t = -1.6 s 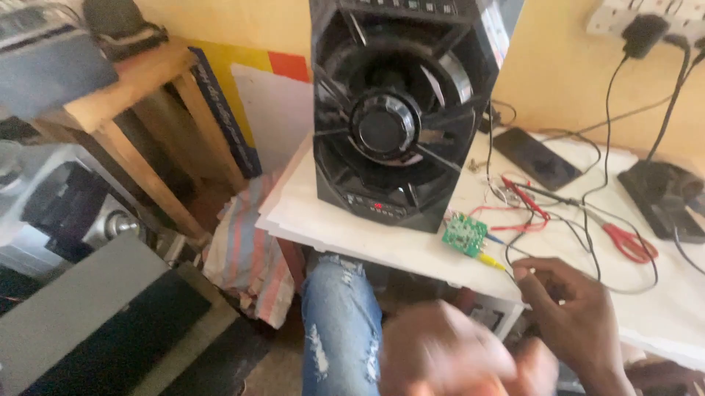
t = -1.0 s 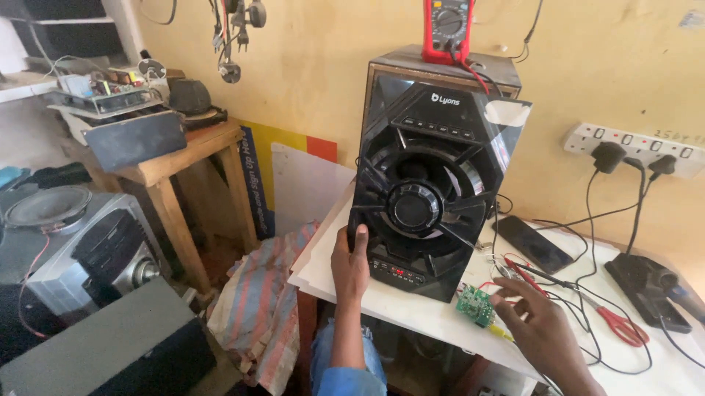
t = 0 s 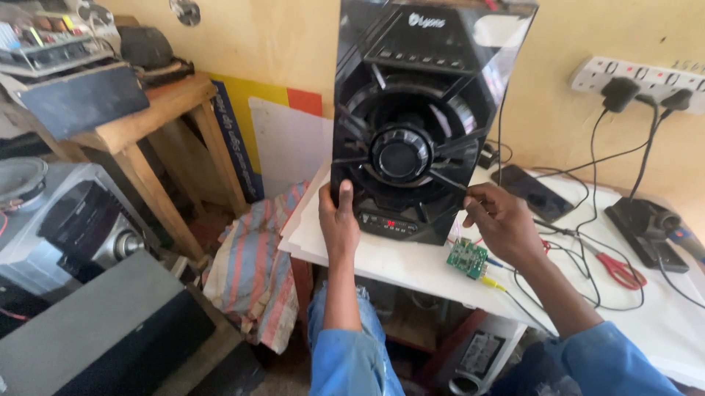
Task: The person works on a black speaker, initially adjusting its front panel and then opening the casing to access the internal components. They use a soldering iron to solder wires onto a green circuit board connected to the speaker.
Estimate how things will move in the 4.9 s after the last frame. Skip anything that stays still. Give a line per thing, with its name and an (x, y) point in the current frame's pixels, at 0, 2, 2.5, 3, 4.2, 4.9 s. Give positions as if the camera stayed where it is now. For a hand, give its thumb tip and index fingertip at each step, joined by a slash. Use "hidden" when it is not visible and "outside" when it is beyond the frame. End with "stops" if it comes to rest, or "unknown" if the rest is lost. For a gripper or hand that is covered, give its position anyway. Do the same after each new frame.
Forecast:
left hand: (346, 177)/(342, 180) (309, 183)/(322, 186) (368, 215)/(345, 207) (420, 230)/(358, 204) (390, 239)/(364, 222) (420, 241)/(430, 233)

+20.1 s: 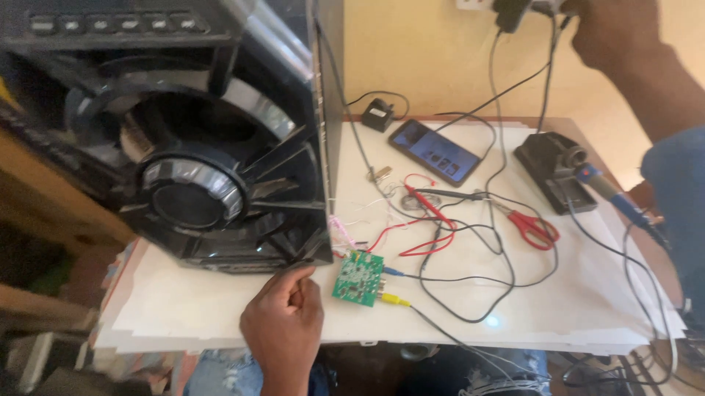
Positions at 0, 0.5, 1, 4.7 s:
right hand: (596, 21)/(579, 10) outside (617, 22)/outside unknown

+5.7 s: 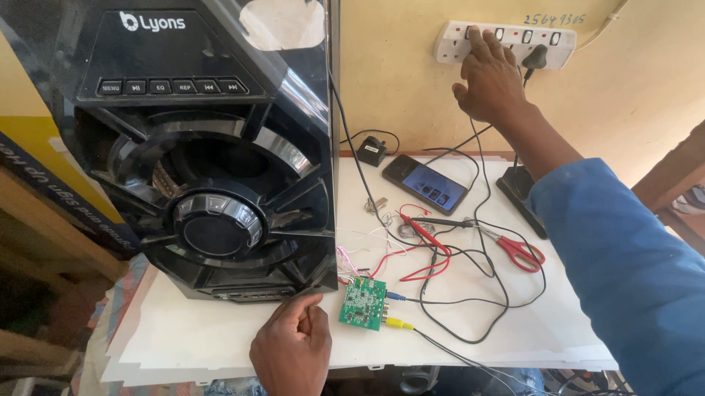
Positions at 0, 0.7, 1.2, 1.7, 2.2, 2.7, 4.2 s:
thin black adapter cable: (475, 132) (475, 132) (475, 132) (484, 112) (485, 130) (473, 122) (473, 122)
right hand: (455, 88)/(467, 82) (457, 94)/(474, 84) (451, 112)/(462, 91) (467, 112)/(469, 107) (477, 131)/(476, 131) (462, 131)/(467, 122) (512, 95)/(508, 93)

